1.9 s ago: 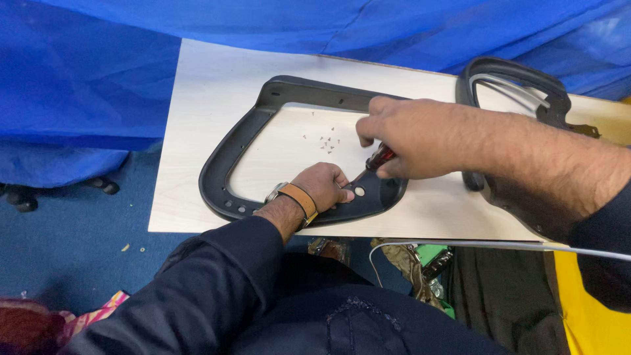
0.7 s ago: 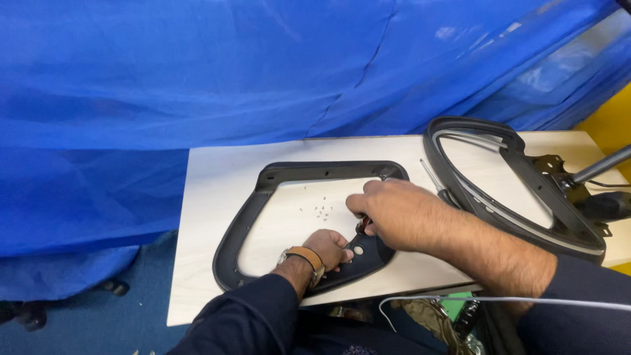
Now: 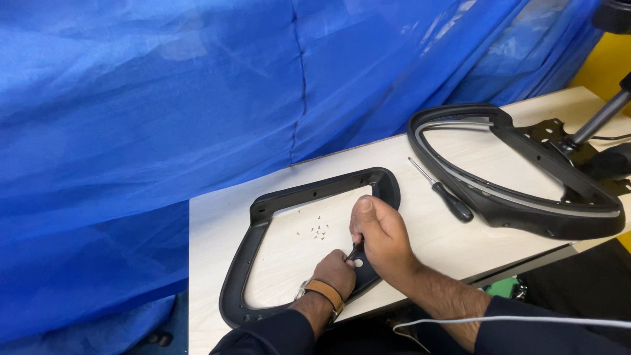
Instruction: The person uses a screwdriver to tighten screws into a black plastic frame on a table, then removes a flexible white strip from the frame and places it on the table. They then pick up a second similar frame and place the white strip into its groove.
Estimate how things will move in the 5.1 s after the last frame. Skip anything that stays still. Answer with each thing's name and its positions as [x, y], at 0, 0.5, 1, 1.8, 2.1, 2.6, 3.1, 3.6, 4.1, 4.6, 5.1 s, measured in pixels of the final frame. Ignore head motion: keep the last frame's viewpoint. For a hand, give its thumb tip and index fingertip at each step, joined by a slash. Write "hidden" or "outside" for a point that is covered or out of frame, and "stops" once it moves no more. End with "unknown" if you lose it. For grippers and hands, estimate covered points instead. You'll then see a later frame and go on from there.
red and black screwdriver: [358, 247] [356, 229] [339, 229] [349, 221] [365, 224] [352, 217] [339, 210] hidden hidden hidden hidden
black plastic armrest frame: [308, 243] [313, 250] [320, 248] [320, 247] stops
left hand: [353, 261]/[347, 266] [356, 266]/[352, 273] [372, 260]/[361, 262] [357, 261]/[346, 270] [352, 260]/[345, 275] [349, 263]/[344, 273] [349, 266]/[343, 275] [351, 263]/[344, 272] [360, 268]/[346, 274] [350, 261]/[343, 272] [349, 266]/[343, 273]
right hand: [364, 202]/[358, 228] [342, 220]/[346, 227] [325, 230]/[330, 227] [342, 227]/[330, 216] [348, 220]/[336, 228] [342, 213]/[344, 218] [338, 211]/[330, 211] [342, 202]/[335, 213] [342, 210]/[335, 226] [340, 206]/[333, 218] [324, 218]/[329, 234]

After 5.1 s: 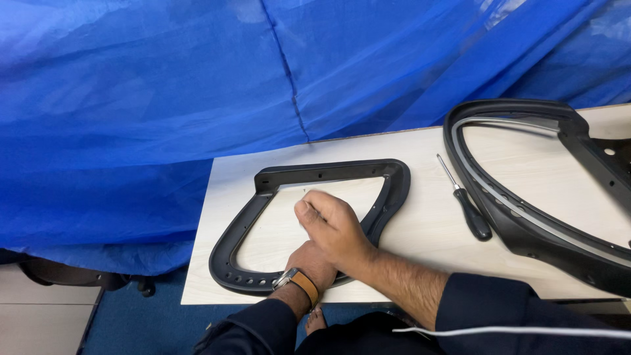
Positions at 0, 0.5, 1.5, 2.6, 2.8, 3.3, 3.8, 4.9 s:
black plastic armrest frame: [310, 224] [311, 224] [310, 222] [310, 221] [310, 221] [310, 220] [307, 224] [303, 213]
left hand: [336, 254]/[331, 259] [341, 251]/[337, 258] [341, 242]/[332, 253] [345, 244]/[334, 255] [346, 242]/[336, 250] [343, 242]/[333, 250] [348, 243]/[336, 253] [344, 248]/[335, 239]
right hand: [296, 204]/[302, 222] [290, 200]/[303, 223] [303, 220]/[289, 205] [321, 231]/[336, 205] [320, 227]/[298, 198] [330, 229]/[311, 219] [306, 187]/[319, 197] [335, 231]/[334, 212]

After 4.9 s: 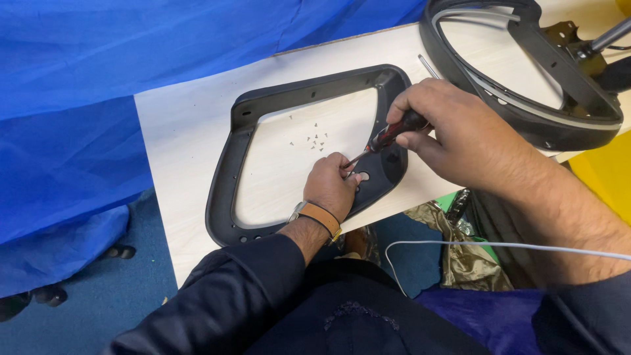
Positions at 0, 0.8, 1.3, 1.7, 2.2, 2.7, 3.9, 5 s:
red and black screwdriver: [386, 136] [408, 142] [397, 145] [390, 140] [373, 135] [347, 139] [363, 153] [366, 156]
left hand: [360, 178]/[349, 171] [352, 180]/[341, 169] [351, 185]/[344, 188] [351, 185]/[343, 187] [350, 182]/[340, 185] [347, 183]/[339, 176] [354, 183]/[347, 178] [356, 184]/[349, 179]
right hand: [399, 140]/[397, 119] [417, 146]/[417, 120] [405, 152]/[398, 129] [401, 149]/[394, 124] [381, 135]/[369, 107] [343, 134]/[325, 97] [362, 146]/[384, 132] [363, 149]/[387, 126]

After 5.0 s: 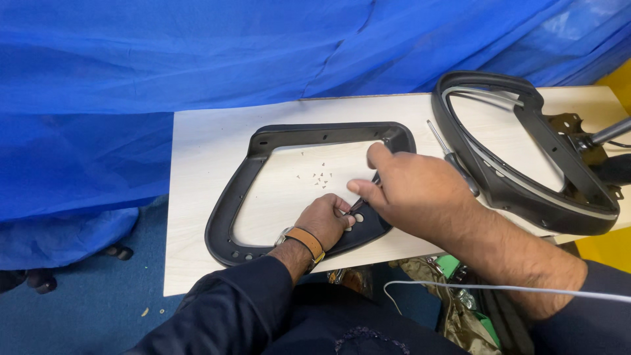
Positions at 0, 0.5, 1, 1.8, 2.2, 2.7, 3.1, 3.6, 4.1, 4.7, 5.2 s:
red and black screwdriver: [366, 195] [368, 197] [366, 196] [369, 195] [387, 191] [404, 194] [404, 194] [404, 192] [417, 177] [427, 170] [415, 172]
black plastic armrest frame: [309, 190] [309, 191] [308, 192] [310, 191] [310, 192] [311, 189] [311, 189] [311, 189] [311, 189] [298, 200] [282, 202]
left hand: [353, 220]/[346, 214] [353, 220]/[347, 215] [352, 220]/[346, 215] [353, 220]/[346, 216] [349, 213]/[344, 216] [344, 217]/[334, 212] [344, 204]/[336, 203] [296, 183]/[292, 186] [329, 200]/[320, 195] [348, 259]/[325, 217] [328, 268]/[303, 227]
right hand: [363, 188]/[389, 173] [376, 188]/[387, 175] [360, 198]/[362, 172] [368, 202]/[374, 183] [395, 191]/[399, 173] [413, 193]/[422, 186] [413, 194]/[423, 187] [415, 189]/[422, 183] [435, 176]/[440, 170] [442, 169]/[449, 159] [429, 171]/[438, 159]

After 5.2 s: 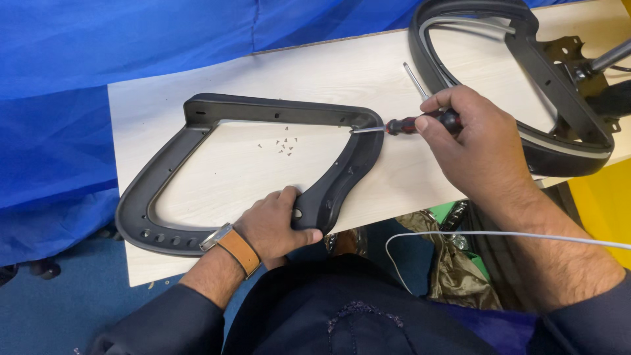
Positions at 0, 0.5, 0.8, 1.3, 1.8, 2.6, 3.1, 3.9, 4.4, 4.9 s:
red and black screwdriver: [404, 125] [390, 142] [384, 142] [383, 138] [382, 139] [372, 138] [392, 138] [374, 139] [399, 130] [381, 143]
left hand: [319, 237]/[292, 196] [345, 174]/[332, 169] [345, 169]/[335, 170] [344, 168]/[340, 167] [344, 163]/[342, 167] [346, 163]/[339, 174] stops
right hand: [419, 123]/[430, 108] [395, 140]/[404, 126] [391, 134]/[399, 125] [387, 122]/[399, 123] [390, 123]/[400, 124] [378, 147]/[382, 127] [399, 118]/[422, 136] [372, 153]/[374, 129] [409, 99]/[425, 120] [386, 147]/[404, 134]

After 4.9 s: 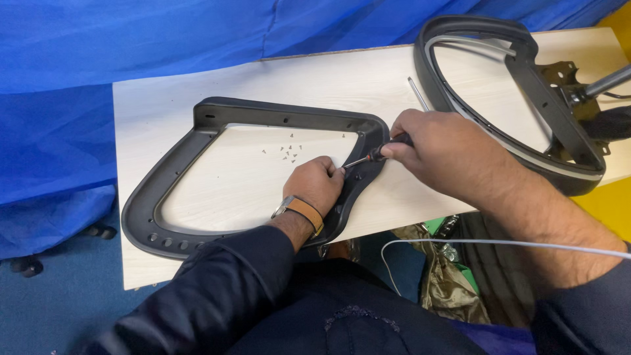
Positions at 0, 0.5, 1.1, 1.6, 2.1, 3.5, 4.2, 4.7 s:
red and black screwdriver: [381, 152] [364, 144] [355, 150] [369, 154] [383, 140] [356, 160] [370, 144] [366, 145]
left hand: [342, 172]/[334, 183] [340, 174]/[333, 181] [342, 172]/[334, 180] [345, 169]/[335, 178] [344, 171]/[335, 182] [344, 176]/[346, 170] [346, 175]/[343, 174] [346, 174]/[342, 174]
right hand: [386, 156]/[403, 144] [370, 150]/[386, 137] [355, 132]/[370, 122] [391, 104]/[397, 140] [413, 101]/[401, 119] [374, 119]/[362, 150] [397, 97]/[391, 125] [393, 104]/[372, 130]

